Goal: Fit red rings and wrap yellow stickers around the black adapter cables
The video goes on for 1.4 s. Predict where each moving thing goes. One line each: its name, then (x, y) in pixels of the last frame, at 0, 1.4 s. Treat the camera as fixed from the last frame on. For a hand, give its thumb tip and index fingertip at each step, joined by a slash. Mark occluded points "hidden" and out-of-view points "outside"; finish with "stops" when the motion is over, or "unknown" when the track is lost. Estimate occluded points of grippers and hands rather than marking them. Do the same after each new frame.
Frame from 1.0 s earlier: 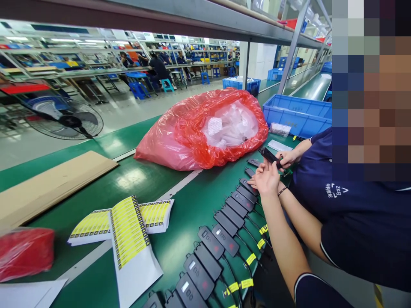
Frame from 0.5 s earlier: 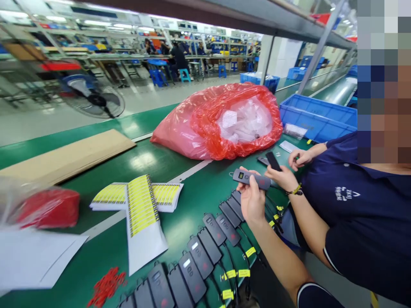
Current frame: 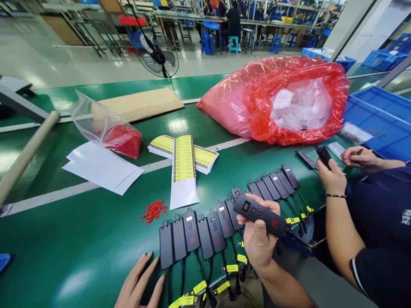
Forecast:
black adapter with lit display: (259, 215) (256, 225)
right hand: (259, 219)/(262, 207) (253, 231)/(259, 216)

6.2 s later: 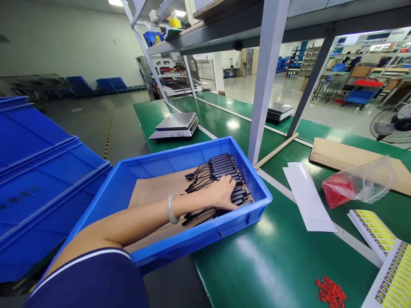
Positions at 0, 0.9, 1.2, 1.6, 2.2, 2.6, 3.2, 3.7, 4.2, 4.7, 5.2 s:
bunch of black adapters with cables: (232, 193) (228, 173) (224, 170) (202, 138) (264, 235) (236, 245) (240, 253) (238, 257) stops
left hand: (239, 210)/(235, 187) (237, 184)/(234, 177) (234, 181)/(231, 177) (211, 142)/(214, 137) (296, 275)/(295, 244) (227, 262)/(252, 238) (265, 291)/(268, 277) outside outside outside outside

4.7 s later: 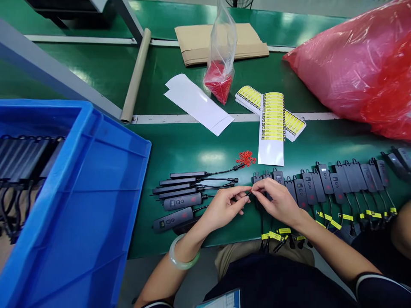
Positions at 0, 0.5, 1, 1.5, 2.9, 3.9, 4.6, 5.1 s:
left hand: (249, 198)/(254, 190) (251, 206)/(252, 208) (236, 198)/(235, 197) (237, 198)/(238, 199) (243, 204)/(244, 201) (225, 196)/(226, 199) (238, 197)/(245, 192) (238, 199)/(241, 199)
right hand: (255, 191)/(255, 195) (257, 198)/(254, 198) (258, 159)/(256, 161) (260, 157)/(256, 159) (258, 176)/(256, 178) (257, 164)/(255, 167) (247, 191)/(245, 195) (247, 190)/(244, 192)

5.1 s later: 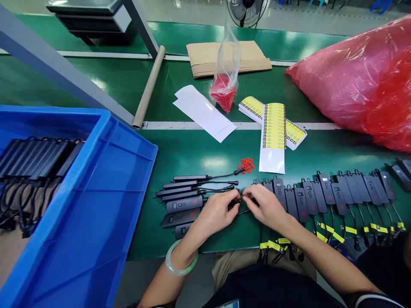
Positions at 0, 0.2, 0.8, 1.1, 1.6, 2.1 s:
left hand: (237, 205)/(241, 205) (235, 195)/(237, 194) (236, 196)/(238, 197) (239, 196)/(243, 190) (236, 195)/(242, 196) (226, 191)/(228, 191)
right hand: (247, 196)/(244, 199) (259, 172)/(256, 174) (257, 174)/(255, 178) (248, 189)/(247, 192) (244, 196)/(240, 200) (261, 167)/(259, 169)

